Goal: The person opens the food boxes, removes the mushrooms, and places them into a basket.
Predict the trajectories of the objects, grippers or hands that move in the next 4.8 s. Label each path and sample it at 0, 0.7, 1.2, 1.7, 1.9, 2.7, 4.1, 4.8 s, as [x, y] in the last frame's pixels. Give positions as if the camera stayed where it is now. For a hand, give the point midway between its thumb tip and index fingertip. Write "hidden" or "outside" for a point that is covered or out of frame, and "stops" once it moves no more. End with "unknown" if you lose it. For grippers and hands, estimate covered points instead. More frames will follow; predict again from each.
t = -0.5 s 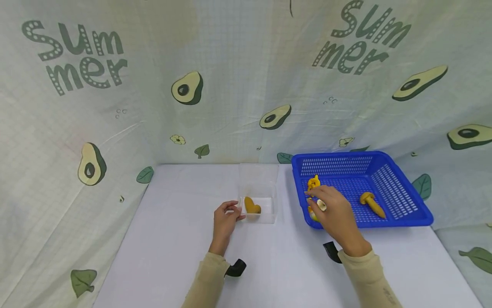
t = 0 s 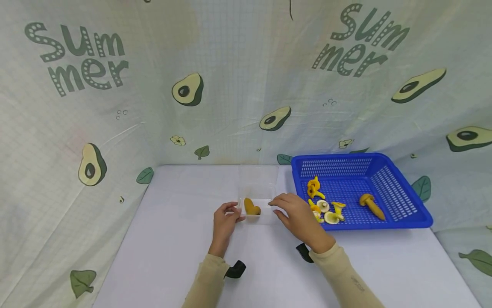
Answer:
large yellow-brown mushroom: [251, 207] [251, 207] [250, 207] [250, 207] [249, 207] [251, 204] [271, 194] [287, 198]
right hand: [273, 211] [257, 210] [253, 214] [254, 214] [253, 214] [254, 216] [275, 208] [292, 212]

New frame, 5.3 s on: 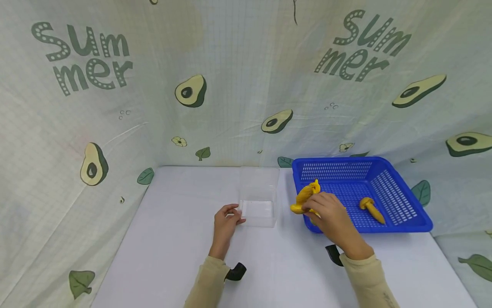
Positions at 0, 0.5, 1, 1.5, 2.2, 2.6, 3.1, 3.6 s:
large yellow-brown mushroom: [303, 199] [316, 198] [330, 195] [336, 192] [344, 192] [346, 191] [343, 192] [335, 206]
right hand: [308, 216] [321, 214] [334, 211] [340, 208] [348, 206] [351, 206] [348, 205] [347, 207]

